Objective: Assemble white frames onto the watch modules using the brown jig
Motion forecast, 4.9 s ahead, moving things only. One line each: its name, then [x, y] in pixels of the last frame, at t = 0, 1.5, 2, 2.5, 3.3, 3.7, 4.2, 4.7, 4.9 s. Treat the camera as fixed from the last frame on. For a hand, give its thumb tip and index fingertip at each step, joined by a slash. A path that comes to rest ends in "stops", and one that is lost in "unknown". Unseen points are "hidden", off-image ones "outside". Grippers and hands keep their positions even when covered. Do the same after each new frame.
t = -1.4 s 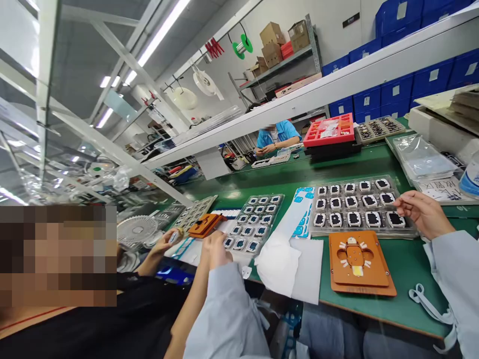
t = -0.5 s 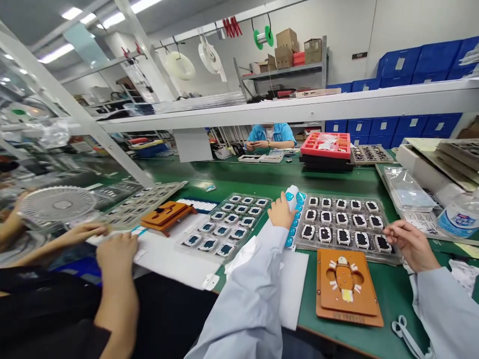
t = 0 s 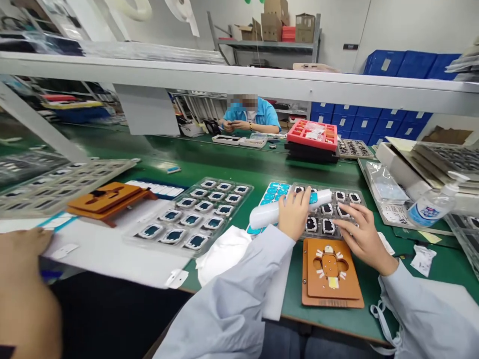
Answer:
white cloth: [222, 254] [222, 254] [222, 254] [222, 254] [244, 271] [243, 266] [240, 284] [231, 257] [231, 257]
white plastic frame: [363, 233] [363, 233] [363, 233] [360, 230] [349, 235] [347, 248] [346, 249] [346, 257] [342, 255]
left hand: [306, 210]/[310, 187] [317, 214]/[315, 212] [332, 256]/[330, 255] [332, 275]/[334, 271] [251, 258]/[258, 243] [226, 275]/[234, 262] [237, 314]/[232, 291] [315, 214]/[312, 218] [325, 245]/[322, 238]
right hand: [343, 227]/[332, 223] [341, 265]/[329, 262] [341, 264]/[334, 268] [358, 236]/[358, 233] [355, 243]/[353, 240] [353, 252]/[353, 245] [354, 254]/[354, 248] [353, 268]/[351, 262] [348, 268]/[349, 263]

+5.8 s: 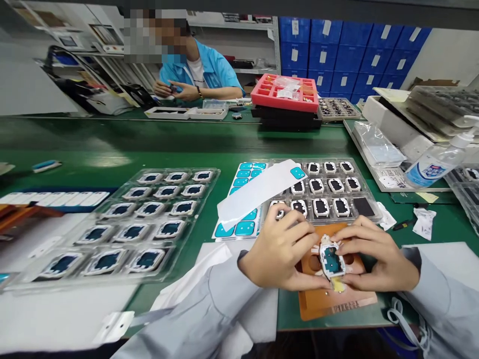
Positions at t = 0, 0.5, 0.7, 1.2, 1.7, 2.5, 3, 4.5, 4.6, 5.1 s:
white backing sheet: [260, 191] [260, 191] [260, 191] [260, 191] [260, 191] [281, 179] [310, 186] [288, 201] stops
white plastic frame: [332, 260] [333, 259] [332, 259] [334, 256] [341, 260] [379, 218] [371, 204] [375, 204] stops
teal adhesive piece: [332, 261] [332, 261] [332, 261] [330, 261] [335, 259] [367, 216] [364, 204] [368, 204] stops
teal adhesive piece: [297, 173] [297, 173] [297, 173] [297, 173] [297, 173] [296, 171] [325, 181] [332, 264] stops
left hand: [337, 292]/[321, 243] [341, 298]/[329, 243] [339, 290]/[331, 243] [337, 286]/[329, 244] [337, 284]/[339, 241] [274, 198]/[265, 180] [287, 203]/[291, 195] [329, 290]/[333, 272] [330, 295]/[335, 272] [331, 302]/[340, 274]
right hand: [340, 278]/[339, 257] [341, 282]/[337, 258] [341, 280]/[336, 258] [340, 279]/[338, 260] [337, 278]/[337, 251] [379, 217]/[358, 207] [363, 205]/[361, 195] [347, 255]/[339, 247] [349, 224]/[342, 217] [352, 216]/[344, 213]

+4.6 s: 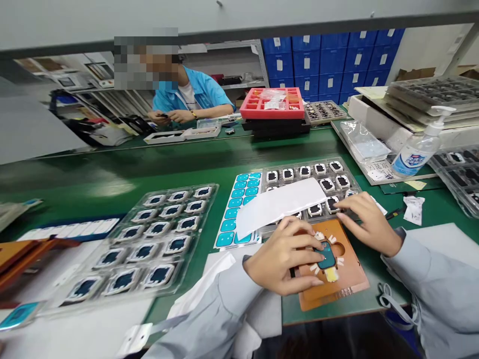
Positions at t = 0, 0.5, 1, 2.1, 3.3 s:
white plastic frame: [333, 204] [334, 204] [332, 236] [324, 253] [348, 228]
teal adhesive piece: [326, 256] [325, 257] [326, 259] [324, 253] [348, 228]
left hand: [324, 284]/[327, 264] [325, 290]/[332, 265] [325, 288]/[333, 264] [331, 275]/[319, 238] [300, 223]/[299, 205]
right hand: [339, 218]/[333, 213] [341, 211]/[334, 209] [342, 250]/[337, 248] [333, 269]/[329, 253] [360, 236]/[345, 217]

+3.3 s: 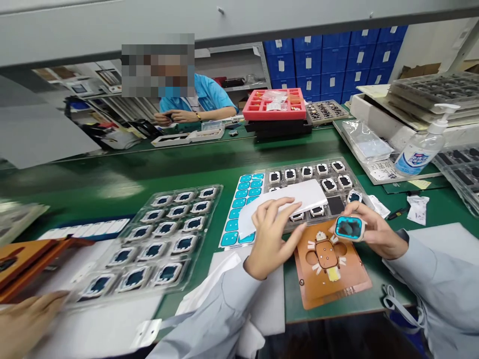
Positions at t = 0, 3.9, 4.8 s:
white plastic frame: [350, 228] hidden [336, 204]
white plastic frame: [317, 210] [317, 210] [338, 232]
teal adhesive piece: [350, 228] hidden [336, 204]
left hand: [302, 224]/[301, 205] [261, 232]/[258, 222] [333, 267]/[333, 264]
right hand: [361, 236]/[346, 217] [321, 214]/[318, 214] [352, 237]/[341, 239]

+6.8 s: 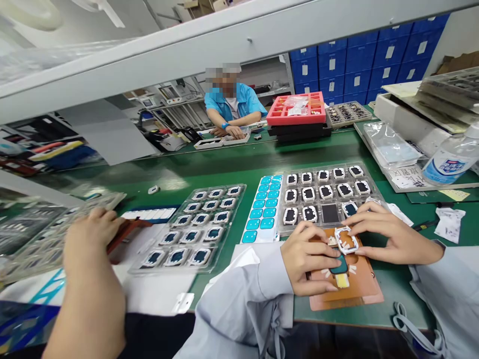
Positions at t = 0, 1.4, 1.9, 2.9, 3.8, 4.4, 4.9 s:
white plastic frame: [346, 239] [337, 257] [344, 251] [327, 208] stops
white plastic frame: [362, 187] [362, 187] [362, 187] [362, 187] [362, 189] [362, 191] [351, 236]
teal adhesive piece: [338, 264] [339, 257] [344, 251] [327, 209] stops
left hand: [337, 295]/[343, 267] [346, 285]/[338, 239] [342, 262]/[339, 239] [270, 232]/[263, 222] [270, 231]/[264, 222] [273, 222]/[272, 218] [334, 266]/[348, 270]
right hand: [356, 250]/[346, 238] [345, 268]/[342, 255] [347, 267]/[344, 240] [334, 213]/[326, 206] [358, 195]/[358, 188] [360, 192]/[359, 185] [353, 239]/[344, 233]

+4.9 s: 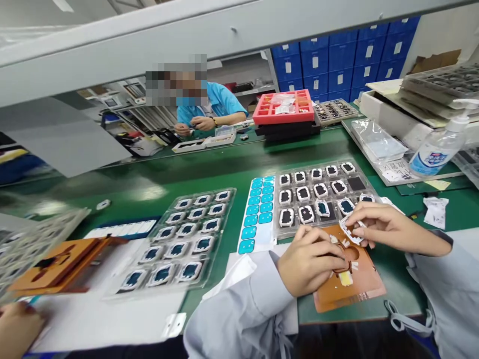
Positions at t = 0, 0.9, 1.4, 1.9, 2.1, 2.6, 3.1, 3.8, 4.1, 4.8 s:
white plastic frame: [351, 232] [348, 239] [350, 239] [350, 239] [350, 239] [350, 240] [338, 257] [339, 258] [339, 254] [360, 182]
teal adhesive piece: hidden [344, 262] [342, 260] [342, 262] [342, 262] [342, 261] [338, 258] [339, 258] [348, 226] [360, 182]
left hand: [337, 264]/[351, 267] [335, 270]/[353, 268] [341, 278]/[342, 270] [343, 278]/[342, 268] [343, 279]/[342, 267] [343, 278]/[342, 268] [350, 285]/[331, 243] [352, 285]/[339, 240] [351, 283]/[346, 234] [267, 210]/[259, 207]
right hand: [354, 236]/[344, 231] [351, 249]/[344, 233] [352, 235]/[345, 231] [359, 251]/[353, 243] [358, 250]/[352, 243] [359, 249]/[353, 244] [350, 266]/[343, 259] [347, 268]/[344, 257] [342, 265]/[342, 248] [359, 184]/[358, 182]

